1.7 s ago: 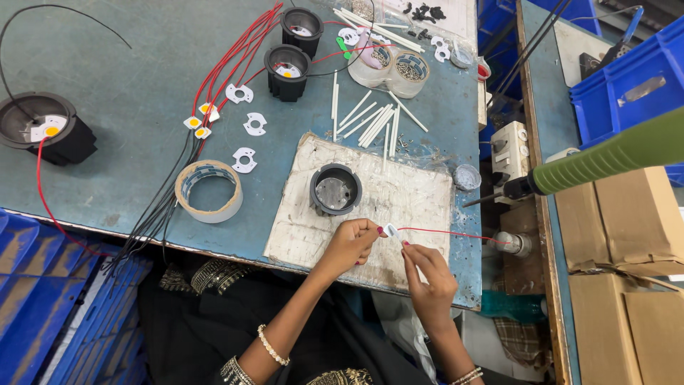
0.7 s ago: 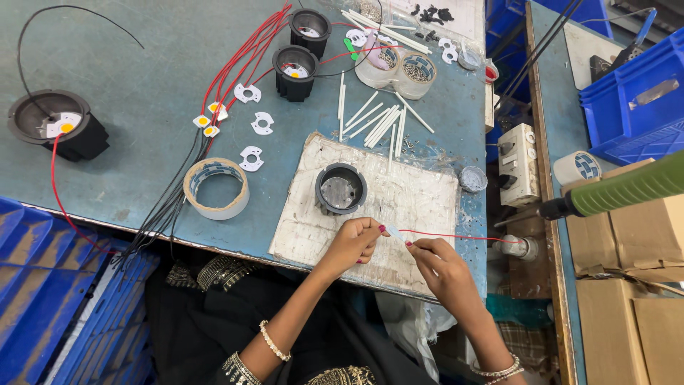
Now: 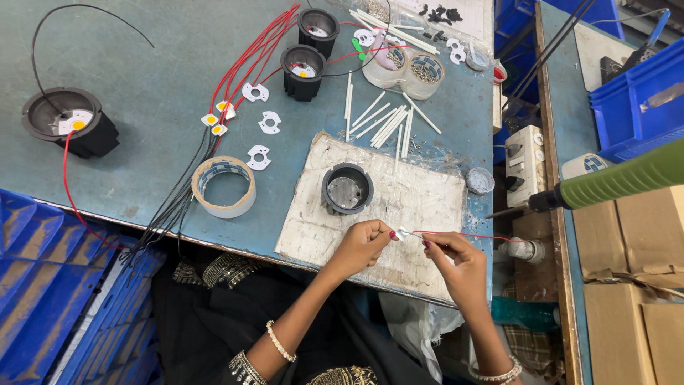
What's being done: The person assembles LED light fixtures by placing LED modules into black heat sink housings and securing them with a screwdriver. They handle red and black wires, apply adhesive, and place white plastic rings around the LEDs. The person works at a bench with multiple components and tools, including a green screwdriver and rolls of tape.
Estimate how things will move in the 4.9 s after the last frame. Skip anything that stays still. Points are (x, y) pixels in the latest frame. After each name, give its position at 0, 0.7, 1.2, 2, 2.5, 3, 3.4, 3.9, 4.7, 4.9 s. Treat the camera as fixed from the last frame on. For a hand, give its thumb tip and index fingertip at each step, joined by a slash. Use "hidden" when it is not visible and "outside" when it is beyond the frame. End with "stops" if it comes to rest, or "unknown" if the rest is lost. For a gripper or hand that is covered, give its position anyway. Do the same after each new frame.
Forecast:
thin adhesive applicator stick: (417, 236) (422, 237) (412, 242) (418, 238) (407, 246) (407, 248) (412, 242) (419, 239) (405, 249) (407, 250)
right hand: (429, 246)/(425, 237) (432, 248)/(432, 238) (421, 256)/(421, 247) (429, 248)/(429, 238) (412, 263)/(413, 254) (415, 269)/(414, 259) (424, 257)/(421, 248) (433, 247)/(429, 239) (413, 268)/(412, 258) (417, 271)/(416, 261)

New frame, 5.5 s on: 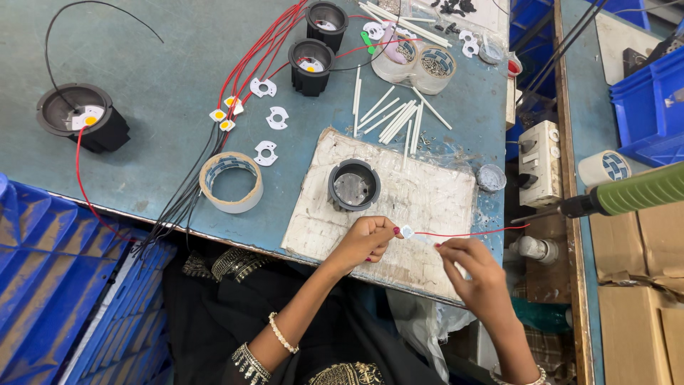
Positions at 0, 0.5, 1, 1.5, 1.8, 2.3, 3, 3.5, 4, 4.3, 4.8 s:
LED module with red and black wires: (406, 232) (409, 236) (410, 237) (410, 240) (381, 219) (355, 191) (350, 192) (357, 216) (356, 221) (366, 228) (371, 237)
black heat sink housing: (354, 186) (354, 186) (354, 186) (354, 186) (354, 186) (354, 186) (354, 186) (363, 214) (363, 222) (374, 226) (377, 237)
white plastic retaining ring: (278, 119) (278, 119) (278, 119) (278, 119) (278, 119) (278, 119) (278, 119) (278, 119) (282, 122) (290, 117) (375, 230)
thin adhesive applicator stick: (430, 242) (502, 211) hidden hidden hidden hidden hidden hidden hidden hidden hidden
left hand: (395, 231)/(397, 239) (397, 236)/(398, 242) (397, 238)/(398, 244) (399, 241)/(399, 247) (375, 228)/(373, 223) (348, 181)/(338, 172) (343, 230)/(317, 187) (365, 246)/(354, 194) (367, 250)/(349, 198) (375, 257)/(359, 204) (381, 260)/(362, 214)
right hand: (443, 257)/(442, 247) (507, 217)/(508, 214) (509, 209)/(524, 214) (431, 252)/(415, 229) (426, 241)/(393, 219) (387, 210)/(357, 192) (383, 199)/(377, 187) (382, 162)/(388, 154) (281, 136)/(274, 111) (284, 130)/(281, 89) (376, 250)/(376, 222)

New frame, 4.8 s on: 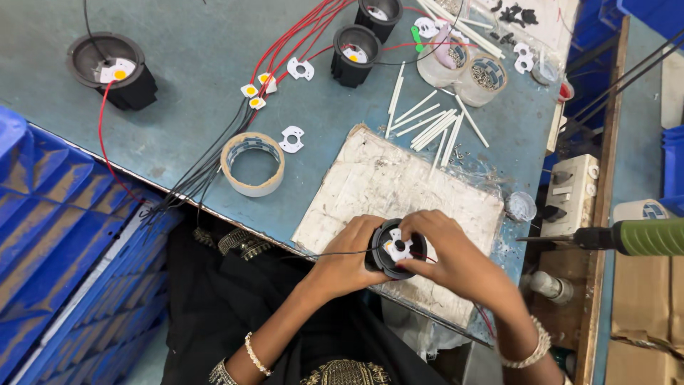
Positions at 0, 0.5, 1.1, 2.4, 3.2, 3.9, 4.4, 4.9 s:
small metal screw: hidden hidden hidden hidden hidden (390, 161) (423, 198) (476, 242)
left hand: (398, 275)/(387, 224) (371, 315)/(359, 274) (387, 246)/(394, 234) (390, 252)/(400, 237) (388, 247)/(392, 232) (384, 247)/(390, 233) (387, 246)/(391, 235) (378, 247)/(386, 234)
right hand: (397, 267)/(402, 238) (439, 238)/(445, 233) (430, 236)/(430, 239) (378, 279)/(402, 233) (399, 287)/(408, 240) (394, 164)/(390, 156) (430, 196)/(422, 195) (485, 246)/(478, 237)

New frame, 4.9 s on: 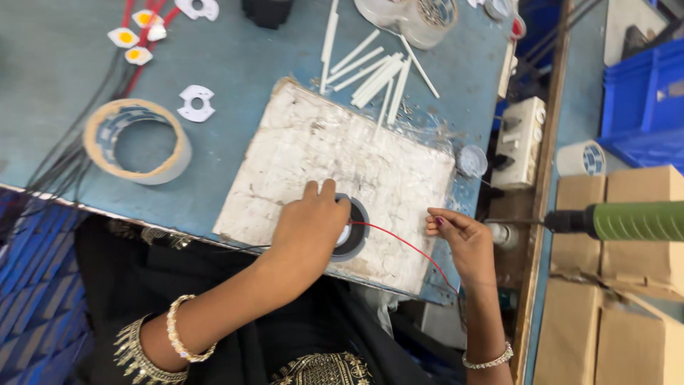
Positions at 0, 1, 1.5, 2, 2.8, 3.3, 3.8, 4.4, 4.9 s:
black heat sink housing: (342, 228) (345, 226) (346, 228) (347, 227) (352, 225) (353, 223) (354, 223) (355, 221) (346, 223)
green electric screwdriver: (620, 221) (620, 221) (620, 221) (563, 232) (455, 253) (440, 245) (424, 255) (488, 249) (585, 268)
small metal screw: (431, 215) (465, 215) (473, 222) hidden hidden hidden hidden hidden hidden
left hand: (323, 231)/(332, 215) (323, 233)/(333, 215) (324, 231)/(333, 214) (336, 227)/(337, 218) (335, 230)/(338, 217) (335, 232)/(339, 215) (338, 231)/(340, 215) (346, 226)/(346, 214) (337, 140)/(335, 132)
right hand: (440, 218)/(433, 209) (468, 216)/(471, 212) (534, 251)/(541, 201) unknown

